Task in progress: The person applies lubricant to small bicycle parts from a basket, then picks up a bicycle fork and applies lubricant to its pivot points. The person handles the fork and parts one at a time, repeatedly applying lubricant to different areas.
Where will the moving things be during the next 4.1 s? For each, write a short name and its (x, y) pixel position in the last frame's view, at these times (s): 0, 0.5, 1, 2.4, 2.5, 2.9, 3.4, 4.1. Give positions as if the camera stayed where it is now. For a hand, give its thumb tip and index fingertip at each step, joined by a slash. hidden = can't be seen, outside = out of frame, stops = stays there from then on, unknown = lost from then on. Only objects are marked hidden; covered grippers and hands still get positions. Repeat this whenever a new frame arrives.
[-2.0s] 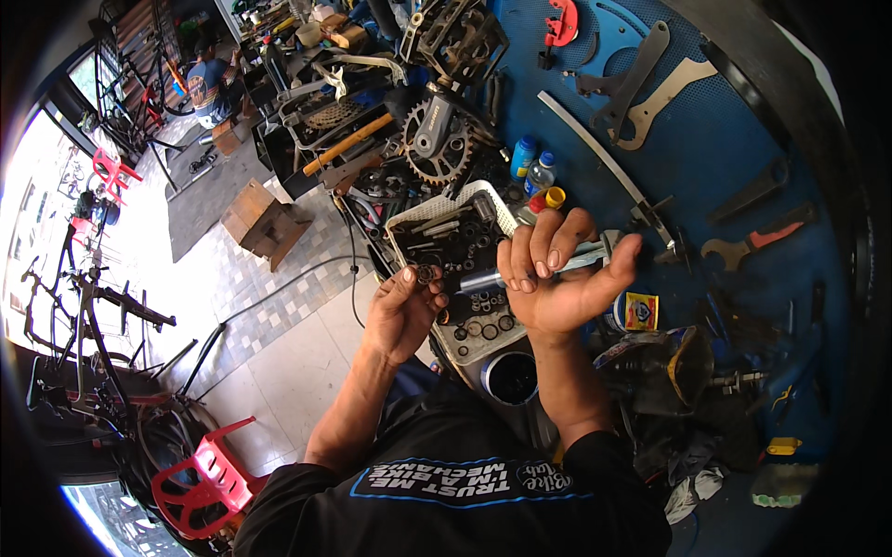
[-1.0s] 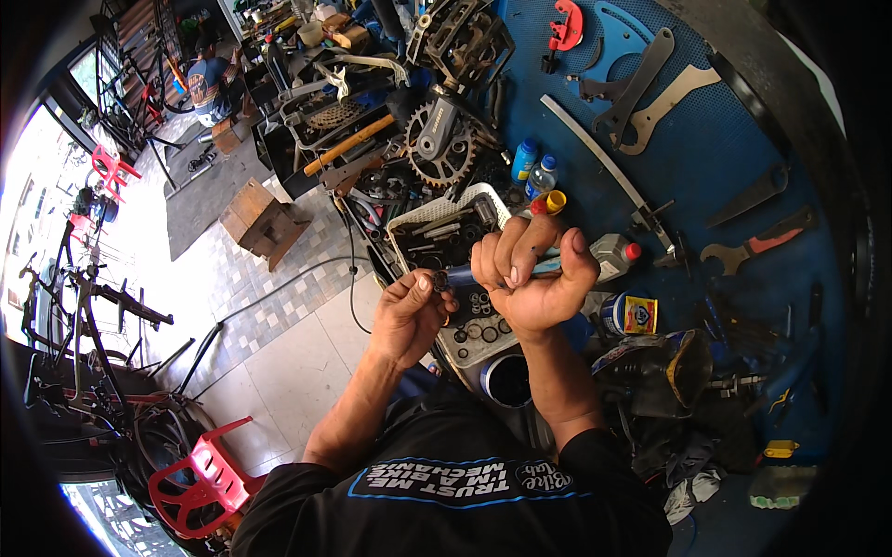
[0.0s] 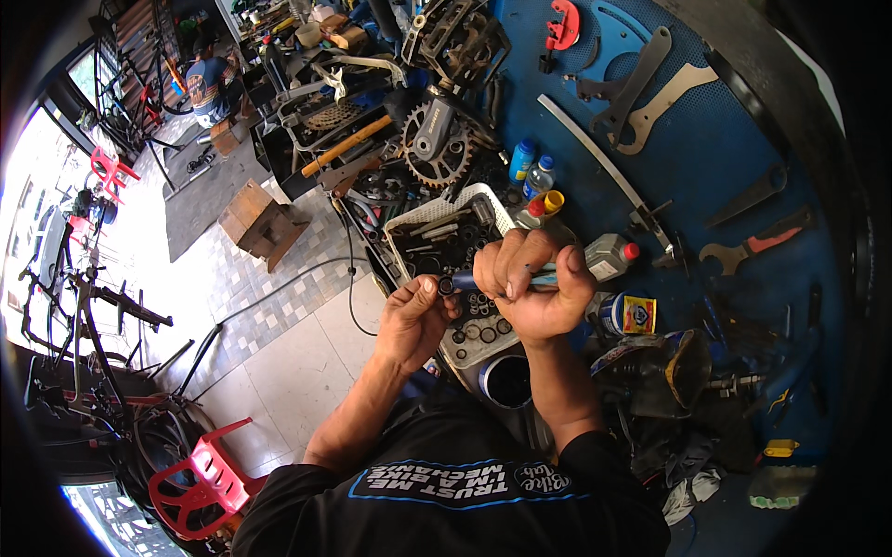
blue grease syringe: (502, 280) (480, 237) (452, 274) (457, 272) (465, 264) (468, 264) (458, 281) (453, 277)
small round bearing: (445, 285) (403, 280) (406, 290) (422, 275) (422, 276) (427, 284) (425, 287) (423, 278)
left hand: (424, 279)/(439, 283) (384, 278)/(393, 283) (392, 288)/(394, 288) (417, 282)/(415, 274) (415, 282)/(413, 273) (414, 284)/(415, 276) (420, 286)/(420, 287) (415, 276)/(414, 284)
right hand: (582, 251)/(517, 294) (460, 245)/(465, 238) (453, 282)/(451, 270) (431, 273)/(436, 265) (432, 274)/(435, 269) (437, 279)/(439, 276) (436, 287)/(441, 275) (430, 286)/(432, 271)

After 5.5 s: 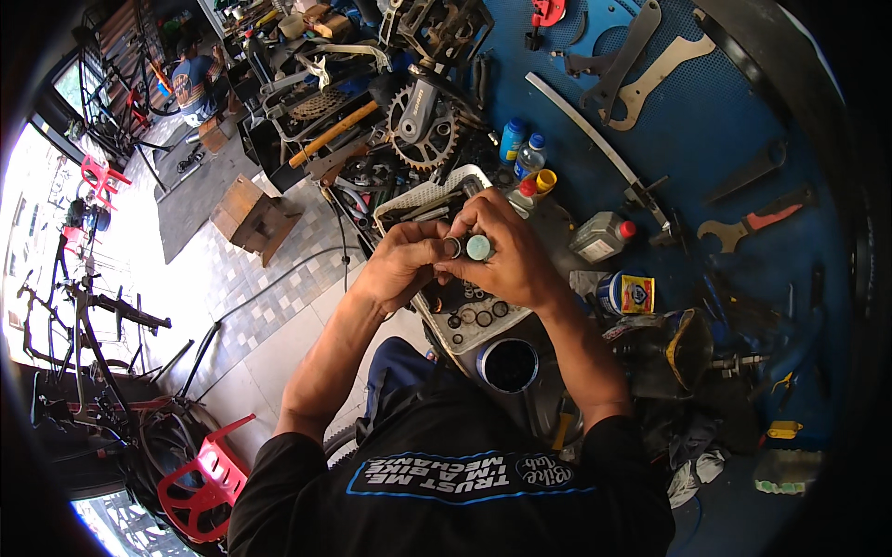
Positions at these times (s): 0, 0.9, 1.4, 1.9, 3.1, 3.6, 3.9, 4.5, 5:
blue grease syringe: (478, 248) (578, 230) (586, 235) (569, 256) (551, 266) (544, 265) (546, 270) (495, 219) (480, 231)
small round bearing: hidden hidden hidden (473, 254) (476, 265) (476, 271) (477, 268) (398, 256) (396, 263)
left hand: (448, 248)/(456, 243) (460, 257)/(463, 252) (457, 248)/(458, 245) (457, 251)/(465, 252) (461, 268)/(462, 268) (466, 271)/(471, 273) (461, 266)/(463, 268) (384, 258)/(390, 258) (380, 267)/(388, 266)
right hand: (448, 261)/(446, 229) (549, 217)/(554, 227) (563, 222)/(555, 230) (668, 244)/(587, 249) (639, 238)/(566, 273) (632, 242)/(551, 275) (634, 246)/(548, 273) (466, 227)/(471, 224) (457, 290)/(459, 290)

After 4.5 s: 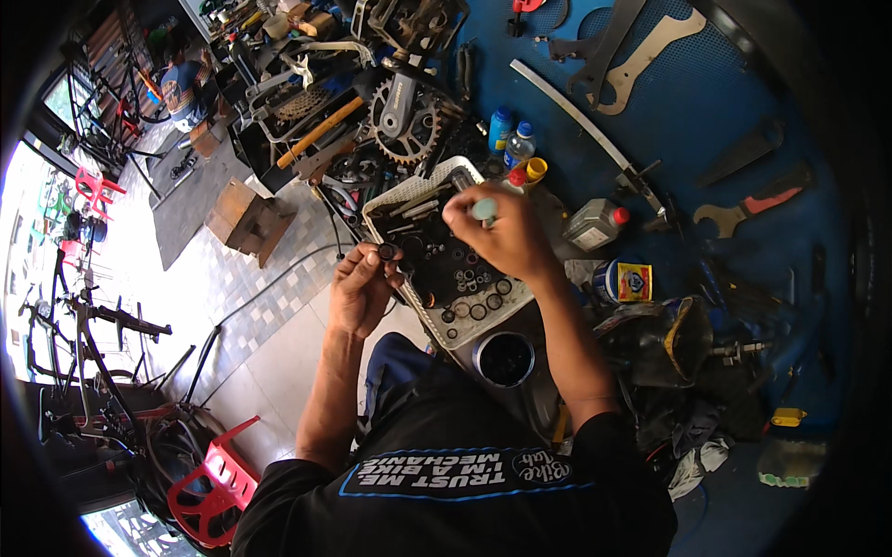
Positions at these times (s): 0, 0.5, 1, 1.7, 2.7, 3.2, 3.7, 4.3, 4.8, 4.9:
blue grease syringe: (482, 210) (467, 223) (453, 236) (437, 238) (437, 241) (430, 285) (502, 246) (475, 254) (470, 253) (467, 253)
small round bearing: (386, 252) (385, 259) (399, 254) (396, 257) (402, 256) (394, 256) (397, 266) (405, 273) (415, 274) (415, 275)
left hand: (371, 255)/(377, 255) (369, 264)/(377, 263) (385, 259)/(392, 255) (391, 263)/(394, 259) (395, 259)/(395, 263) (382, 262)/(396, 244) (387, 281)/(390, 251) (398, 289)/(399, 255) (399, 286)/(406, 258) (400, 286)/(407, 259)
right hand: (453, 220)/(458, 217) (451, 284)/(452, 284) (411, 250)/(416, 242) (403, 254)/(410, 247) (409, 256)/(415, 252) (414, 272)/(407, 258) (621, 181)/(540, 218) (580, 192)/(508, 231) (578, 204)/(489, 231) (574, 209)/(484, 233)

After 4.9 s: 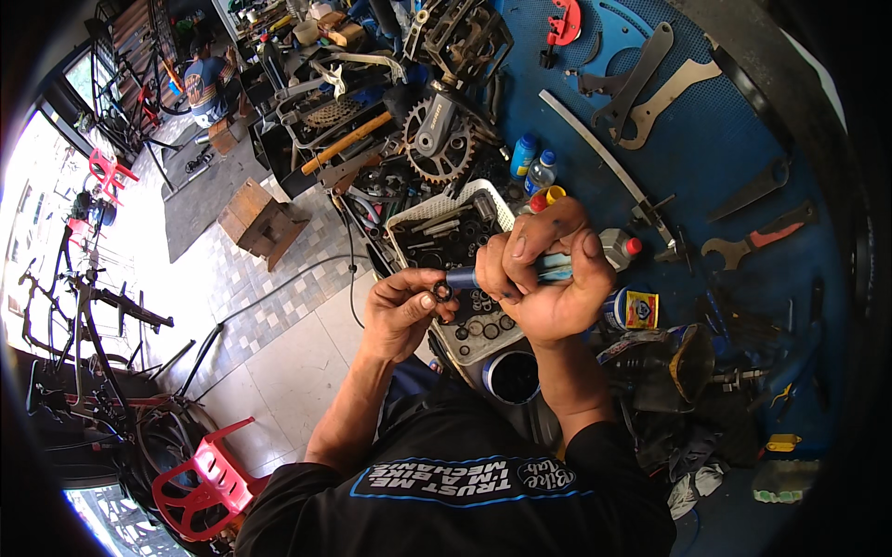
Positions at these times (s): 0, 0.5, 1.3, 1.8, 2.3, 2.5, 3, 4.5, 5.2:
blue grease syringe: (509, 273) (499, 281) (500, 230) (487, 247) (479, 259) (472, 272) (482, 266) (471, 276) (471, 282)
small round bearing: (442, 291) (438, 285) (411, 279) (424, 277) (432, 277) (430, 276) (436, 274) (435, 289) (441, 287)
left hand: (427, 300)/(435, 274) (425, 293)/(434, 271) (400, 283)/(407, 271) (412, 279)/(418, 270) (421, 278)/(426, 270) (420, 278)/(425, 270) (425, 275)/(428, 265) (426, 287)/(425, 285) (434, 279)/(430, 287)
right hand: (606, 239)/(525, 256) (597, 243)/(510, 265) (476, 241)/(483, 240) (475, 291)/(483, 284) (472, 276)/(478, 271) (469, 288)/(476, 283) (459, 266)/(463, 259) (443, 288)/(450, 286) (442, 297)/(446, 285)

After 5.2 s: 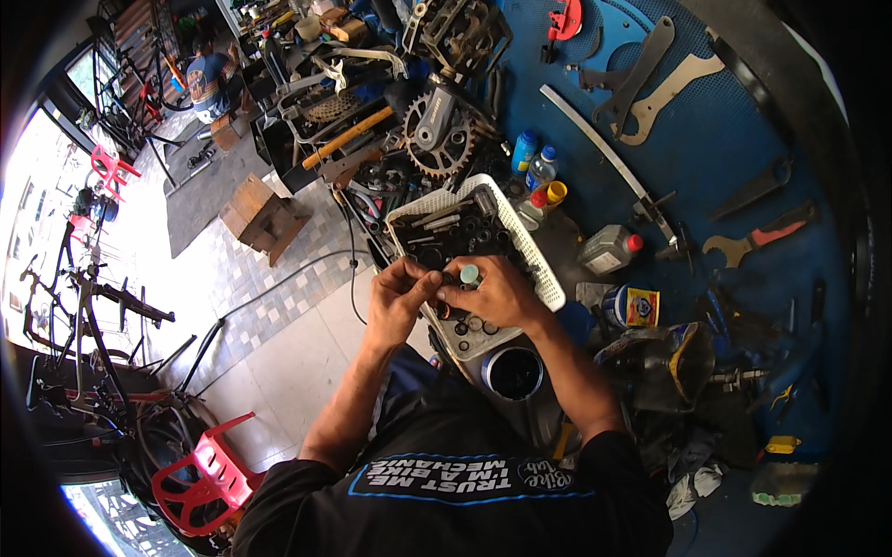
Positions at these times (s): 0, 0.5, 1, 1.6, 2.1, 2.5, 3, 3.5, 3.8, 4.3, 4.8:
blue grease syringe: (470, 276) (488, 237) (504, 238) (587, 234) (590, 247) (590, 249) (577, 255) (546, 273) (514, 259) (445, 249) (433, 246)
small round bearing: (439, 281) (450, 246) (472, 243) hidden hidden hidden hidden hidden hidden hidden hidden
silver bicycle fork with pivot link: (347, 64) (347, 64) (347, 64) (347, 64) (347, 64) (347, 64) (347, 64) (347, 64) (347, 64) (368, 75) (379, 77)
left hand: (433, 273)/(429, 280) (455, 252)/(452, 246) (465, 245)/(460, 240) (454, 274)/(456, 270) (445, 283)/(449, 284) (444, 281)/(450, 281) (461, 283)/(450, 279) (406, 219)/(399, 211) (324, 102)/(325, 94) (334, 63)/(331, 73) (342, 67)/(338, 62)
right hand: (441, 291)/(445, 279) (456, 242)/(468, 246) (476, 244)/(479, 241) (612, 208)/(570, 196) (625, 215)/(577, 206) (626, 214)/(575, 206) (612, 218)/(564, 214) (537, 253)/(516, 251) (484, 240)/(489, 239) (421, 240)/(435, 235) (411, 239)/(425, 232)

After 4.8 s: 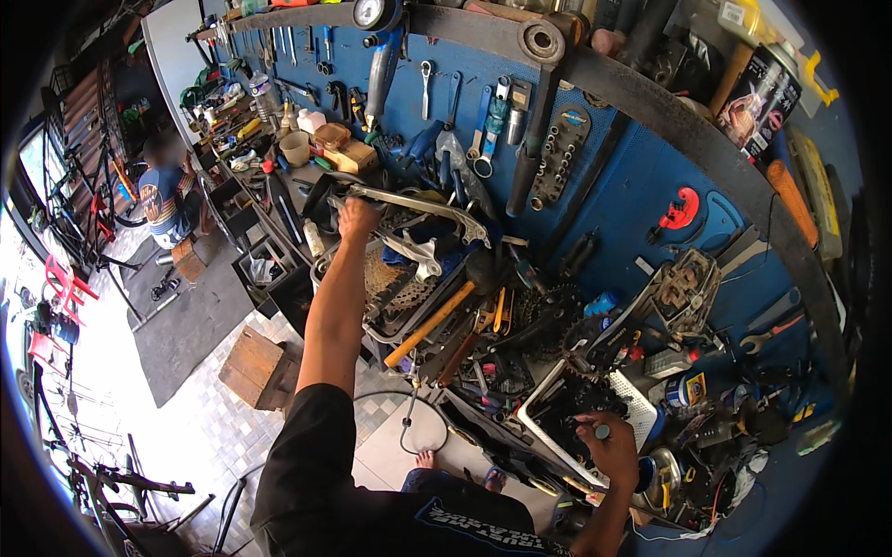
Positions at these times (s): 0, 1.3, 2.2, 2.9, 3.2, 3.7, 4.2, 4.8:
blue grease syringe: (601, 432) (619, 430) (691, 478) (673, 470) (669, 466) (668, 461) (667, 465) (664, 470)
silver bicycle fork with pivot link: (411, 223) (306, 263) (536, 548) (562, 526) (561, 524) (563, 520) stops
left hand: (373, 216)/(361, 206) (283, 321)/(284, 297) (538, 549)/(548, 538) (576, 523)/(578, 514) (576, 522)/(579, 513) (580, 520)/(582, 510) stops
right hand: (579, 432)/(583, 420) (597, 434)/(599, 422) (749, 425)/(697, 475) (716, 424)/(680, 463) (713, 421)/(678, 460) (710, 419)/(676, 455) (707, 428)/(669, 461) (701, 433)/(659, 473)

